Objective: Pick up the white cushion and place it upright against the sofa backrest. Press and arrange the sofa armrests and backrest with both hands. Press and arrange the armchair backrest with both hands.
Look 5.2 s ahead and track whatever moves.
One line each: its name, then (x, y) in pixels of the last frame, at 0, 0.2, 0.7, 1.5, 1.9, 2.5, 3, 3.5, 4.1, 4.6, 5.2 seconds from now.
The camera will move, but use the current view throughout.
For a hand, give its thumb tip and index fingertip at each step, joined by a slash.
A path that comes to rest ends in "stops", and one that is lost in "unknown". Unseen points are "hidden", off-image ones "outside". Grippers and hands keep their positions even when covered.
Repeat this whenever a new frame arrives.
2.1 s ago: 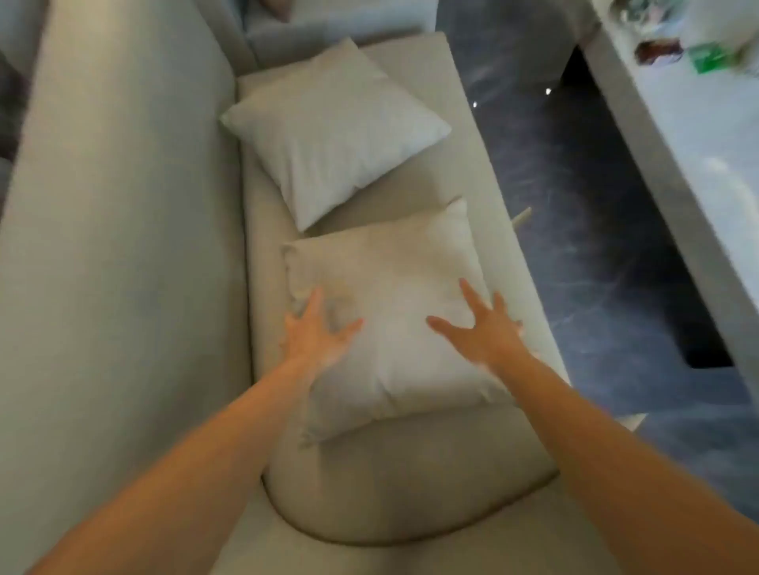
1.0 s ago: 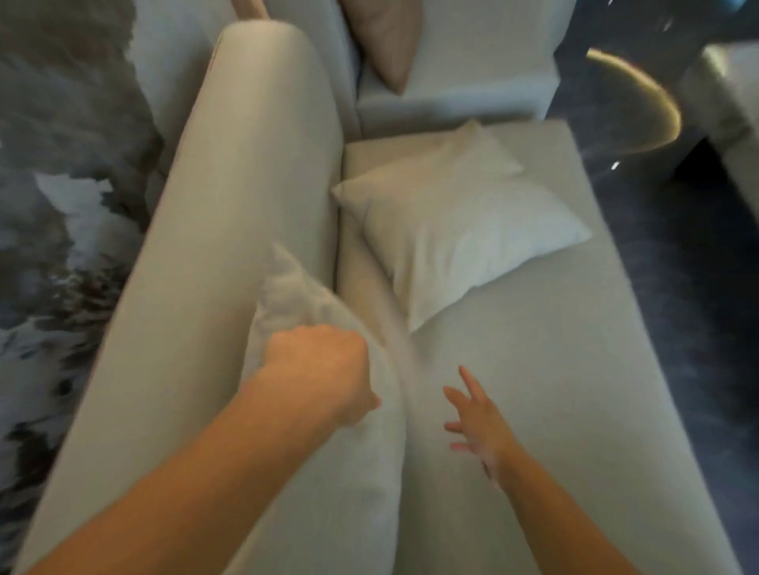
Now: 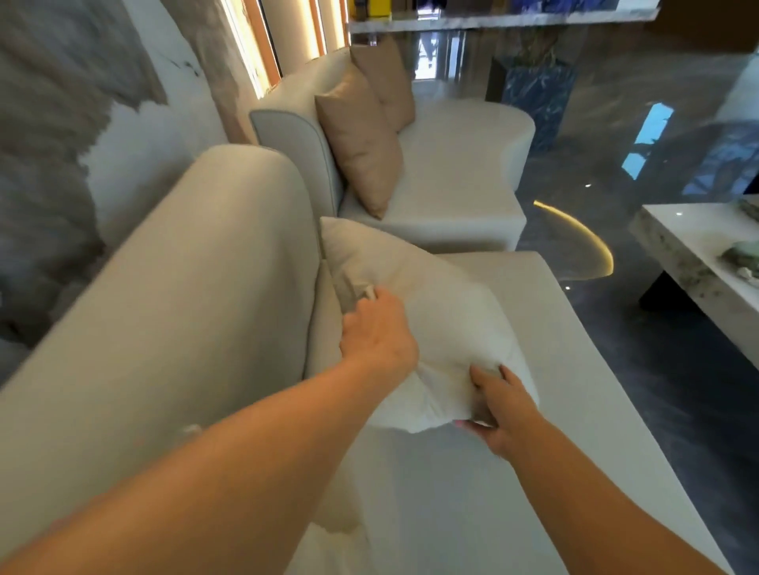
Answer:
white square cushion: (427, 320) (350, 315) (330, 269) stops
cream curved sofa section: (415, 474) (415, 474) (415, 474) (415, 474) outside outside outside outside hidden hidden hidden
left hand: (390, 334)/(375, 299) (318, 291)/(316, 257) (126, 481)/(152, 399) unknown
right hand: (469, 368)/(488, 364) (372, 369)/(383, 387) (336, 553)/(324, 556) unknown

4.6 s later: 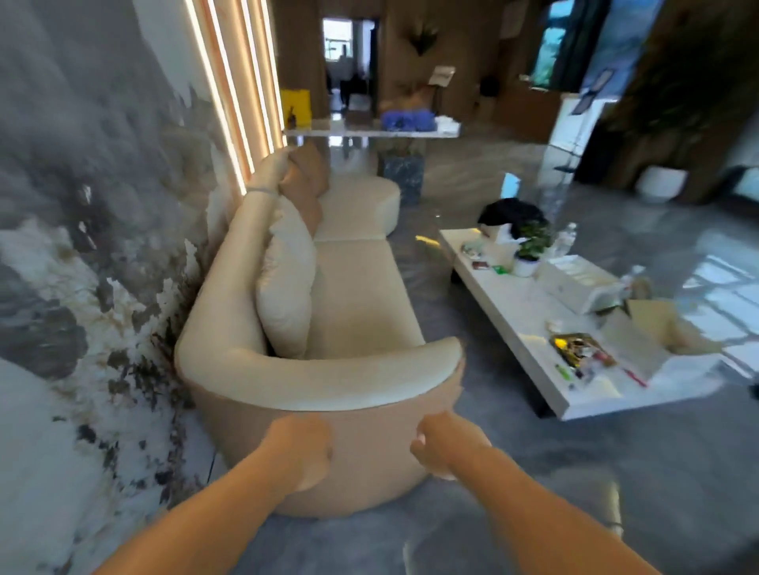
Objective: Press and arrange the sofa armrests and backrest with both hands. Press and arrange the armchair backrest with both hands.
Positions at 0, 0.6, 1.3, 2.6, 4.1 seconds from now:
left hand: (323, 445)/(314, 450) outside unknown

